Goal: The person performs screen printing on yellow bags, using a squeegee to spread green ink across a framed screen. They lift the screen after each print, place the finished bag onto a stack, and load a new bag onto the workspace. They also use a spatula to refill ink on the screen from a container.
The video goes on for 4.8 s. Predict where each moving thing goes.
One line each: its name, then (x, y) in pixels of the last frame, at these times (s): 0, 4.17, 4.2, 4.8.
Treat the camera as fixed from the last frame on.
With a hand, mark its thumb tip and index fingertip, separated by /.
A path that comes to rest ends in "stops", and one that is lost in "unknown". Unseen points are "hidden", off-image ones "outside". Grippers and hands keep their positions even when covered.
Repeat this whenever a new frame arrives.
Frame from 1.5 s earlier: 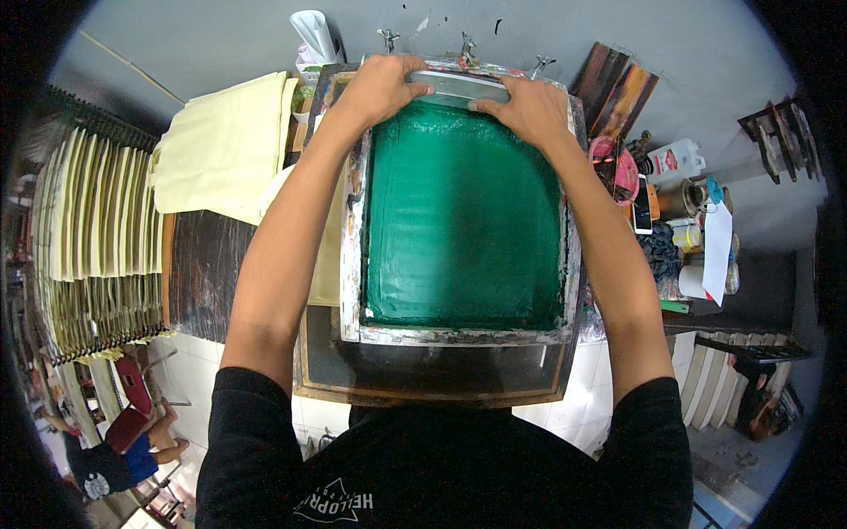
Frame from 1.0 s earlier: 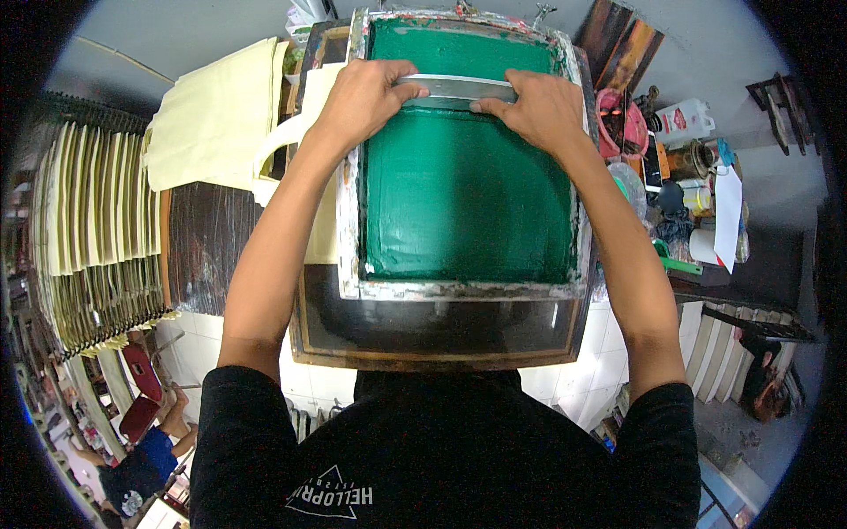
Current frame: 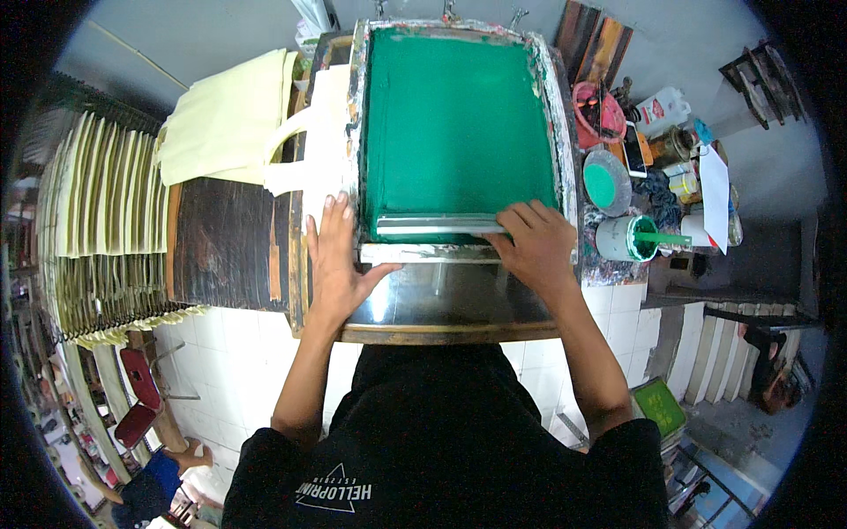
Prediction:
metal squeegee: (447, 225) (497, 13) (492, 57) (443, 209)
framed green printing screen: (461, 136) (448, 88) (440, 109) (456, 135)
left hand: (399, 266)/(350, 203) (441, 166)/(445, 151) (427, 202)/(437, 196) (435, 275)/(438, 275)
right hand: (495, 240)/(505, 228) (540, 47)/(575, 58) (542, 100)/(578, 103) (472, 219)/(499, 207)

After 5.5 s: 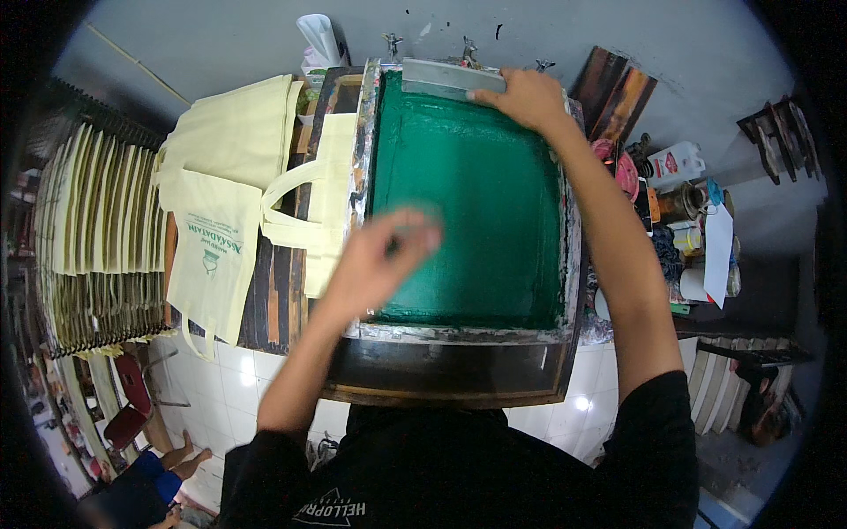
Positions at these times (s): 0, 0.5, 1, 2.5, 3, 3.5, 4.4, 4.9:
metal squeegee: (457, 81) (455, 130) (450, 240) hidden hidden hidden hidden hidden
framed green printing screen: (466, 205) (466, 205) (466, 205) hidden hidden (548, 18) hidden hidden
yellow tote bag: (328, 205) (328, 205) (328, 205) (435, 195) (270, 193) (211, 223) stops
left hand: (432, 244)/(434, 224) (425, 125)/(420, 110) (410, 239)/(410, 230) (341, 229)/(315, 214) (155, 234)/(153, 237) (444, 169)/(433, 136) (539, 146)/(521, 116) (555, 196)/(541, 144)
right hand: (475, 97)/(508, 86) (467, 147)/(506, 135) (469, 253)/(504, 236) unknown

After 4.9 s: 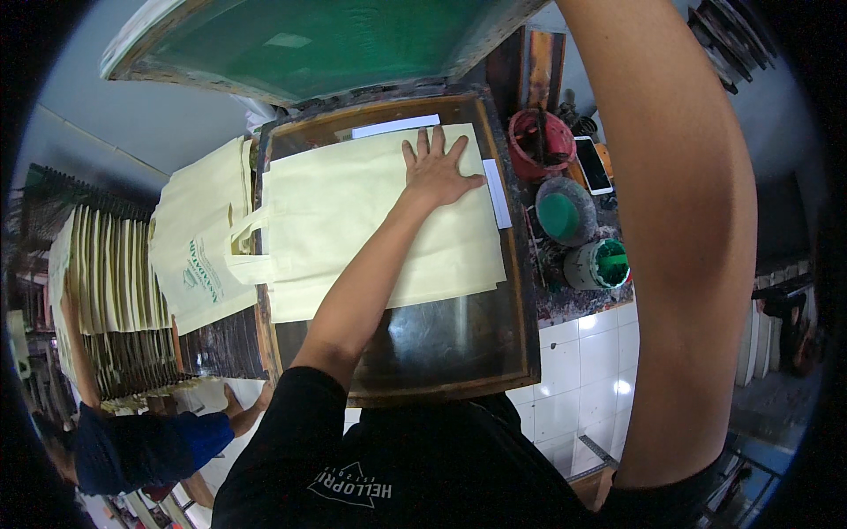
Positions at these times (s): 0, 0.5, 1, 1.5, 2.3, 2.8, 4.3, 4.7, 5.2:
metal squeegee: hidden hidden (352, 247) (384, 302) (365, 103) (364, 148) (338, 26) outside outside
framed green printing screen: hidden (332, 47) (362, 217) (372, 218) (376, 212) (376, 212) (273, 102) (341, 44) (337, 21)
yellow tote bag: (381, 218) (380, 219) (254, 255) (254, 255) (254, 255) (254, 255) (360, 222) (371, 218) (356, 230)
left hand: (484, 181)/(462, 137) (486, 176)/(457, 127) (369, 332)/(383, 334) (394, 334)/(400, 348) (365, 326)/(382, 328) (334, 153)/(329, 143) (270, 254)/(244, 225) (290, 264)/(266, 255) (267, 273)/(263, 275)

